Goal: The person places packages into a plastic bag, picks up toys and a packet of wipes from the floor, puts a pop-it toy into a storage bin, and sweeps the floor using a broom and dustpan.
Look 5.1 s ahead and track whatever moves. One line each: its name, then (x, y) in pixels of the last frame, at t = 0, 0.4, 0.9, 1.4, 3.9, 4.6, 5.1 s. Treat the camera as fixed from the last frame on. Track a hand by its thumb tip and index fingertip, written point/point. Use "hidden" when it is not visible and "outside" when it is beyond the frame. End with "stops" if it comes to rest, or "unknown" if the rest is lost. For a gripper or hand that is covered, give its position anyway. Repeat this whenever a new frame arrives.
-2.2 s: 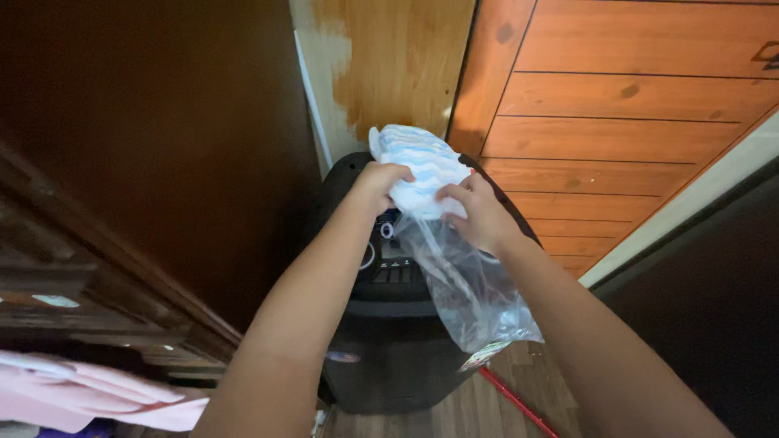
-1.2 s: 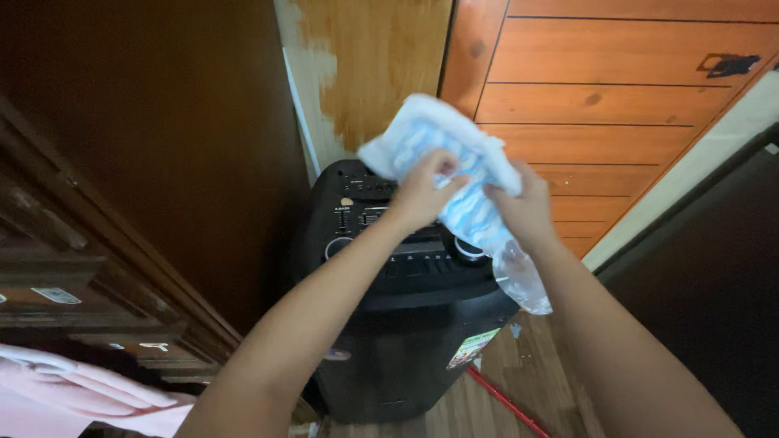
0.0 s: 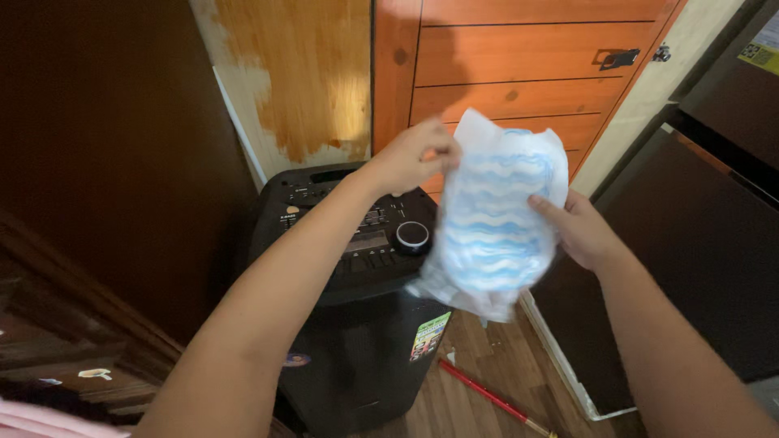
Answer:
blue and white diapers in clear plastic bag: (499, 217) (422, 164) (362, 123) outside hidden hidden hidden
left hand: (455, 174)/(455, 172) (380, 67)/(382, 87) (336, 105)/(335, 63) outside (614, 51)/(636, 6) (744, 349)/outside (712, 425)/(772, 407)
right hand: (534, 203)/(526, 196) (481, 102)/(480, 93) (426, 34)/(397, 31) outside (607, 85)/outside (770, 401)/outside outside

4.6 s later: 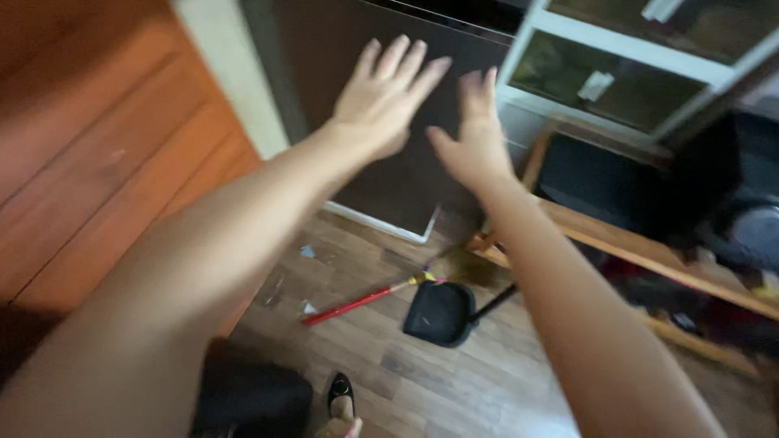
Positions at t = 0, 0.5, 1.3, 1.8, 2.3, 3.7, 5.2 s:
red-handled straw broom: (385, 292) (385, 292) (385, 292) (425, 282) (353, 284) (368, 288) (310, 258)
black long-handled dustpan: (442, 314) (442, 314) (442, 314) (442, 314) (444, 243) (406, 234) (424, 264)
left hand: (404, 118)/(443, 60) (436, 181)/(449, 145) (386, 277)/(380, 260) (387, 275)/(382, 272) (322, 277)/(315, 276) (360, 298)/(356, 284) (311, 277)/(306, 268)
right hand: (434, 141)/(486, 72) (459, 196)/(493, 155) (446, 260)/(465, 236) (461, 270)/(486, 258) (502, 254)/(508, 253) (457, 260)/(463, 259) (488, 297)/(494, 301)

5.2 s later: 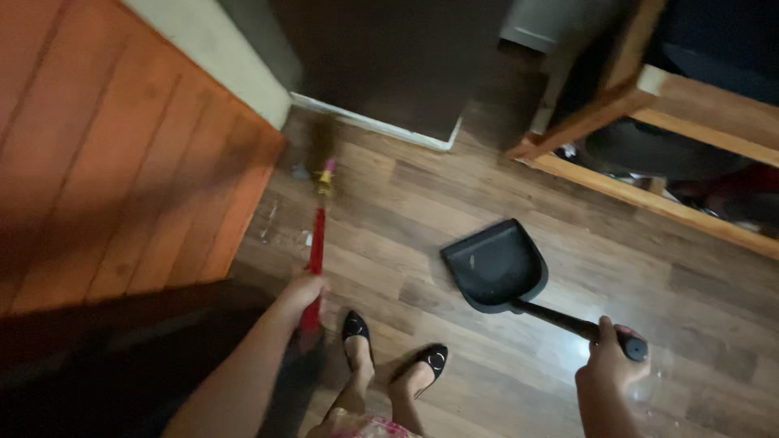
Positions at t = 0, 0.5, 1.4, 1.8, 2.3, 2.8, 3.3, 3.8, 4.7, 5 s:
red-handled straw broom: (320, 217) (430, 282) (451, 247) (525, 140) (531, 203) (504, 206) (470, 240) (482, 298) (496, 260) (528, 345)
black long-handled dustpan: (498, 268) (511, 278) (527, 285) (571, 281) (576, 281) (557, 278) (542, 286) (541, 337) (552, 328) (556, 361)
left hand: (324, 285)/(315, 270) (370, 360)/(371, 322) (394, 324)/(394, 298) (510, 187)/(502, 186) (457, 241)/(464, 218) (448, 248)/(451, 226) (415, 290)/(420, 260) (412, 358)/(421, 317) (408, 319)/(416, 277) (428, 378)/(445, 339)
right hand: (604, 321)/(617, 330) (613, 341)/(630, 348) (607, 347)/(619, 355) (631, 360)/(639, 365) (633, 357)/(642, 361) (600, 350)/(610, 355) (594, 372)/(606, 377) outside (596, 424)/(608, 429) outside

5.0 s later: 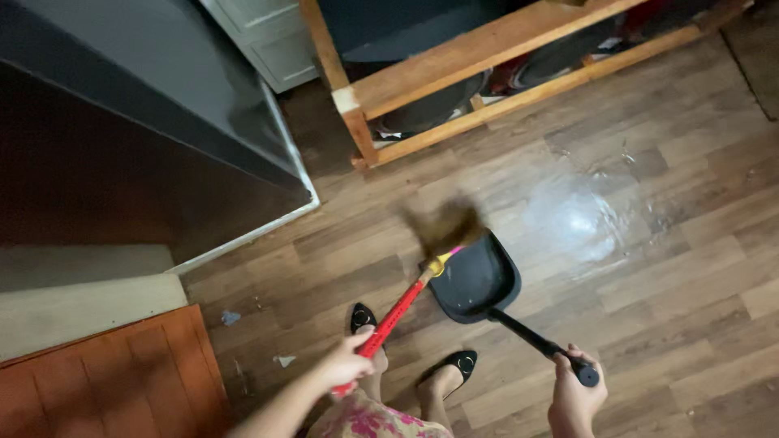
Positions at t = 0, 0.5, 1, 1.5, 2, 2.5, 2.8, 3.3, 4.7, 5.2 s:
red-handled straw broom: (416, 287) (427, 264) (404, 212) (453, 268) (388, 287) (300, 240) (438, 290) (360, 257) (476, 209) (523, 265)
black long-handled dustpan: (476, 280) (498, 309) (515, 311) (511, 311) (497, 305) (501, 312) (513, 319) (533, 321) (543, 321) (540, 343)
left hand: (369, 371)/(374, 328) (418, 345)/(411, 308) (395, 285)/(388, 254) (380, 358)/(384, 322) (384, 359)/(377, 325) (282, 325)/(277, 295) (412, 363)/(406, 334) (368, 323)/(360, 314) (406, 291)/(419, 255) (439, 332)/(450, 295)
right hand: (561, 355)/(572, 352) (579, 402)/(592, 403) (599, 417)/(614, 416) (584, 409)/(597, 409) (563, 401)/(576, 404) (574, 407)/(592, 409) (591, 408)/(609, 409) (603, 402)/(617, 403) outside outside

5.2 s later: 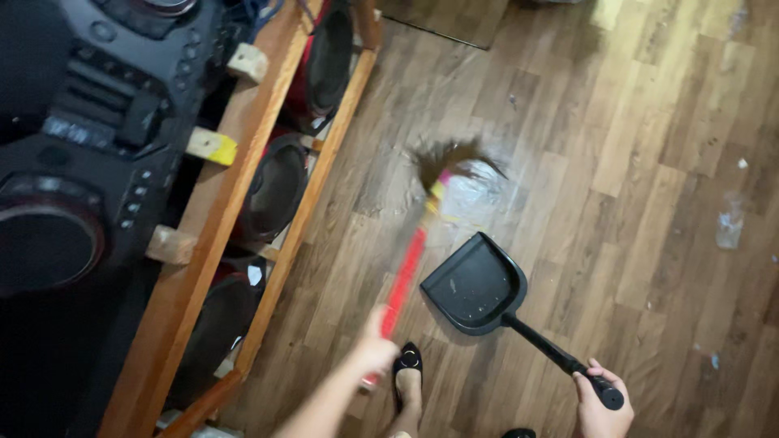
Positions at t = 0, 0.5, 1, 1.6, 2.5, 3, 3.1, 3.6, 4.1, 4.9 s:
red-handled straw broom: (419, 237) (460, 273) (379, 329) (303, 359) outside outside outside outside outside outside
black long-handled dustpan: (476, 286) (513, 303) (518, 373) outside outside outside outside outside outside outside
left hand: (395, 348)/(383, 308) (437, 369)/(431, 330) (379, 412)/(371, 386) outside/(295, 426) outside outside outside outside outside outside
right hand: (579, 374)/(591, 372) (607, 436)/outside outside outside outside outside outside outside outside outside

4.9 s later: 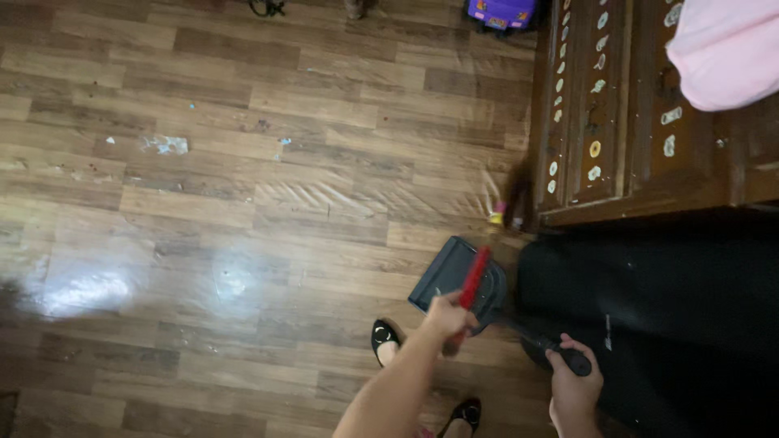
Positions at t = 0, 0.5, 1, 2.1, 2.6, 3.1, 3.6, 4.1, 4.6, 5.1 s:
red-handled straw broom: (483, 253) (321, 175) (513, 125) (366, 34) outside (253, 30) outside outside outside outside
black long-handled dustpan: (460, 285) (442, 230) (437, 173) (413, 94) (358, 70) (344, 71) (350, 80) stops
purple ride-on toy car: (502, 10) (502, 10) (502, 10) (502, 10) (502, 10) (502, 10) (502, 10) outside outside outside
left hand: (468, 320)/(460, 291) (325, 248)/(311, 226) (505, 175)/(495, 166) (369, 81)/(368, 86) (350, 40)/(346, 38) (265, 81)/(252, 77) outside outside outside outside
right hand: (550, 351)/(560, 346) (536, 264)/(550, 258) (518, 185)/(528, 179) (471, 65)/(478, 59) (402, 28)/(408, 20) (362, 24)/(366, 14) (434, 13)/outside outside outside (497, 29)/(507, 35)

